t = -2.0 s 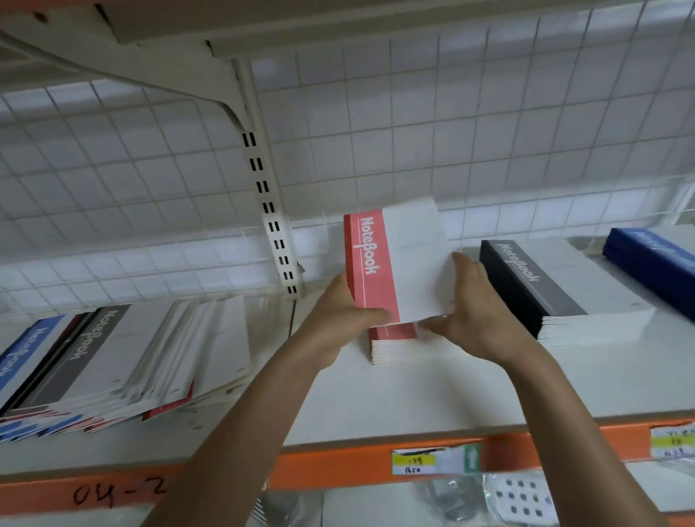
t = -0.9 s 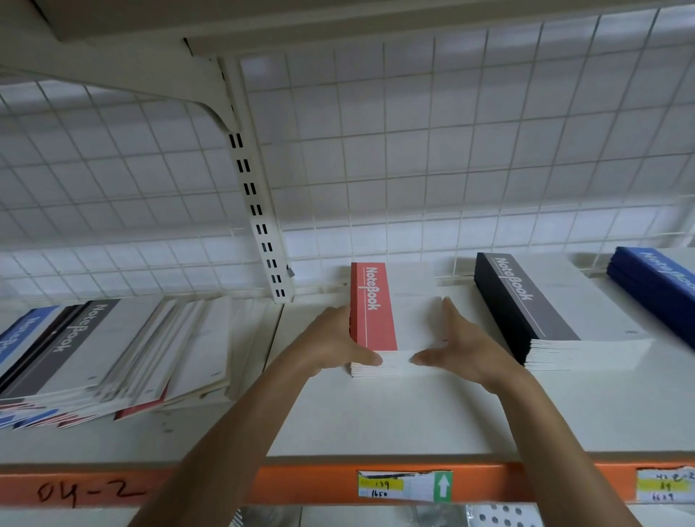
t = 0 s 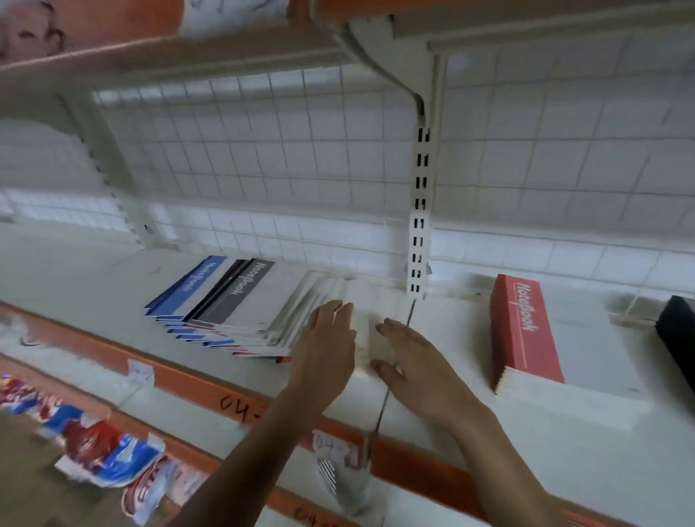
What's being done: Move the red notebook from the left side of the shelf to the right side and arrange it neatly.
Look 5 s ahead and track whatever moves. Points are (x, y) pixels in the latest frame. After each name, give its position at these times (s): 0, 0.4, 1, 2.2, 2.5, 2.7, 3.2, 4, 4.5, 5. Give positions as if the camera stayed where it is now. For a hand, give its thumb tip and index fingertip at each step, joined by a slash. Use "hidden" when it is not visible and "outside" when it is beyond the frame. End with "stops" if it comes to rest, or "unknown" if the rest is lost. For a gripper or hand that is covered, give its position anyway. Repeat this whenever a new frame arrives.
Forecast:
bunch of gray notebooks: (255, 296) (256, 300) (333, 334) (440, 345) (443, 339) (441, 336) (444, 322) (647, 321) outside outside
left hand: (350, 325)/(346, 292) (254, 341)/(259, 316) (243, 349)/(251, 299) (364, 348)/(378, 336) (365, 366)/(378, 357) (365, 365)/(373, 357) (367, 364)/(376, 353) (673, 403)/(662, 337) outside outside
right hand: (370, 351)/(373, 310) (298, 346)/(294, 326) (348, 347)/(325, 335) (437, 378)/(442, 344) (450, 401)/(445, 386) (452, 399)/(460, 372) (453, 396)/(463, 373) outside outside outside

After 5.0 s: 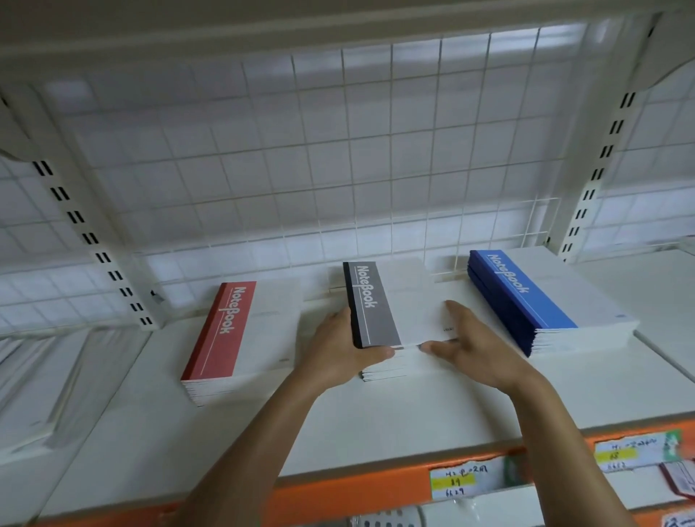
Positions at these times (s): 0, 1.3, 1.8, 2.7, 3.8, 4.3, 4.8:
bunch of gray notebooks: (397, 302) (376, 297) stops
bunch of red notebooks: outside outside outside outside (1, 443) (9, 442) (11, 395)
left hand: (391, 350)/(376, 310) (259, 338)/(254, 301) (7, 413)/outside outside outside outside outside
right hand: (425, 343)/(435, 310) (261, 358)/(262, 306) (18, 448)/(23, 383) outside/(4, 397) outside outside (8, 419)/outside

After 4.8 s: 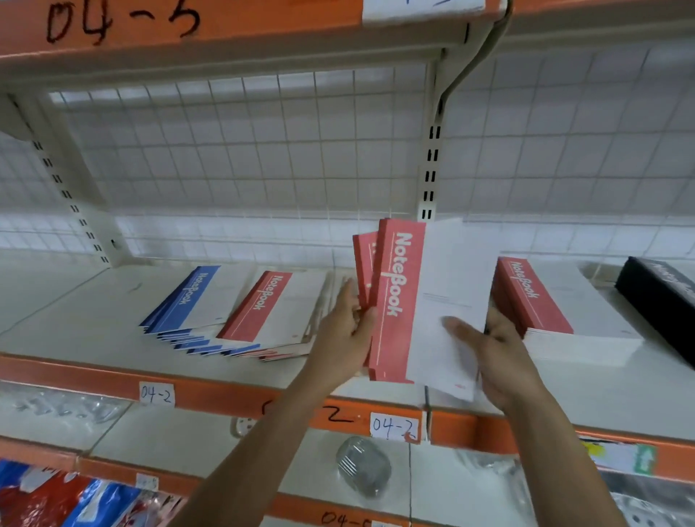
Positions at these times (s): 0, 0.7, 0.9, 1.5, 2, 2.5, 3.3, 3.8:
bunch of red notebooks: (426, 304) (470, 309) (505, 269) (576, 279) (571, 291) stops
bunch of red notebooks: (277, 308) (277, 308) (277, 308) (277, 308) (277, 308) (277, 308) (277, 308) (345, 308)
left hand: (383, 302)/(380, 276) (425, 330)/(425, 328) (453, 299)/(450, 280) (523, 279)/(523, 287) (517, 292)/(516, 307) (512, 281)/(510, 298) (329, 352)/(319, 303) (367, 320)/(371, 313)
right hand: (446, 320)/(444, 297) (495, 356)/(491, 325) (537, 321)/(553, 290) (614, 296)/(616, 276) (597, 306)/(590, 312) (589, 296)/(600, 278) (391, 330)/(389, 296) (391, 295)/(375, 321)

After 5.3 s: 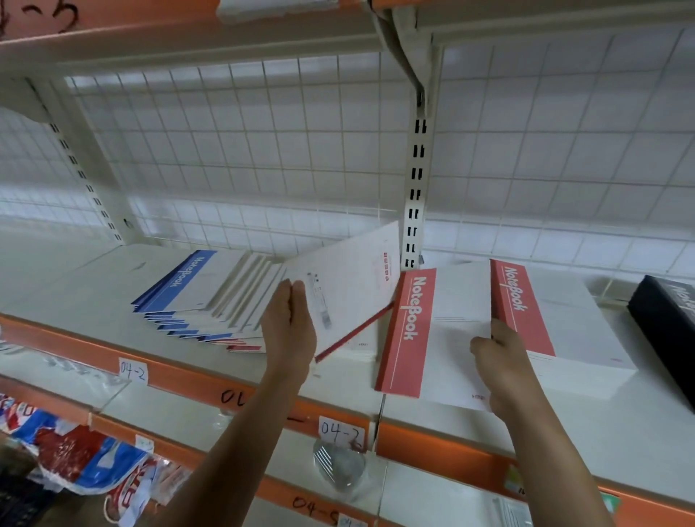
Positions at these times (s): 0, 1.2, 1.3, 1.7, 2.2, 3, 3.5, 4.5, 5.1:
bunch of red notebooks: (440, 334) (465, 338) (459, 340) (469, 398) (482, 400) (428, 333) (414, 342) (418, 333) (475, 319)
left hand: (298, 281)/(306, 307) (349, 346)/(352, 321) (346, 336)/(357, 323) (442, 361)/(445, 355) (463, 390)/(457, 340) (313, 342)/(306, 333) (298, 353)/(300, 338) (442, 343)/(427, 360) (414, 312)/(412, 289)
right hand: (480, 345)/(462, 324) (491, 336)/(484, 318) (485, 339)/(476, 317) (477, 331)/(464, 323) (474, 330)/(478, 319) (451, 323)/(448, 310) (434, 329)/(432, 320) (449, 324)/(436, 331) (491, 344)/(497, 309)

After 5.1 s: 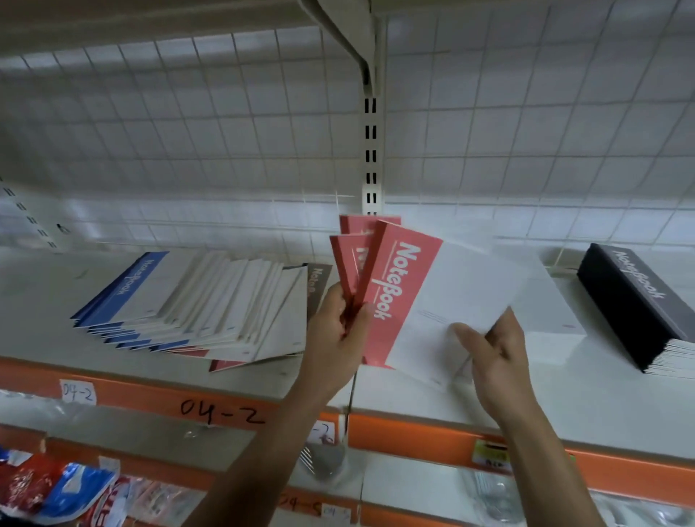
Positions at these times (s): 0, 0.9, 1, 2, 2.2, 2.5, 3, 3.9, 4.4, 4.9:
bunch of red notebooks: (434, 301) (450, 260) (474, 247) (512, 281) (512, 282) (518, 283) stops
bunch of gray notebooks: (319, 283) (319, 283) (319, 283) (319, 283) (319, 283) (319, 283) (334, 307) (410, 299) (423, 286) (409, 317)
left hand: (374, 300)/(371, 276) (398, 296)/(401, 268) (423, 278)/(427, 255) (472, 288)/(475, 295) (475, 280)/(464, 297) (408, 291)/(400, 264) (297, 348)/(297, 312) (282, 306)/(290, 318) (244, 291)/(257, 296) (397, 363)/(405, 329)
right hand: (452, 324)/(455, 289) (497, 322)/(500, 279) (527, 301)/(530, 257) (557, 307)/(568, 308) (560, 302)/(549, 303) (474, 282)/(475, 254) (341, 317)/(370, 313) (445, 320)/(438, 282) (456, 317)/(455, 285) (428, 320)/(420, 308)

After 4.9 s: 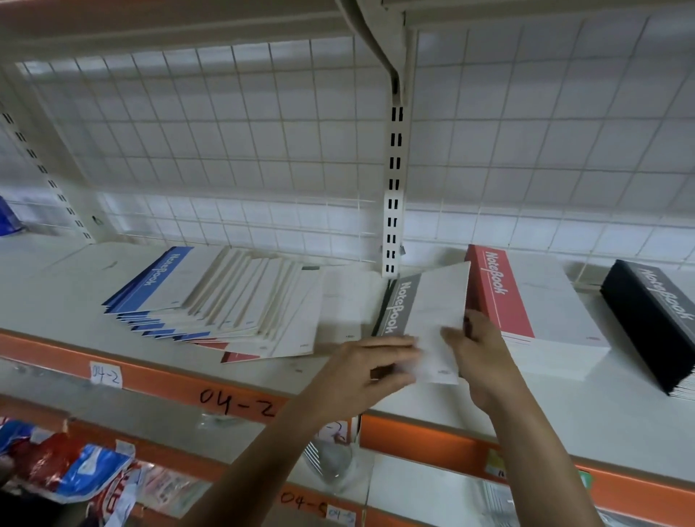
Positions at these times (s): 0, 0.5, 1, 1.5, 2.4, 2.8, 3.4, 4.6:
bunch of gray notebooks: (427, 323) (435, 327) (430, 312) (420, 309) (424, 301) (547, 260) outside outside
left hand: (413, 367)/(422, 334) (340, 326)/(349, 314) (397, 323)/(394, 294) (368, 293)/(367, 260) (375, 341)/(381, 328) (478, 312)/(470, 261) outside outside
right hand: (445, 327)/(437, 315) (468, 329)/(457, 312) (444, 329)/(446, 303) (438, 339)/(448, 304) (453, 368)/(453, 322) (591, 357)/(620, 305) outside outside

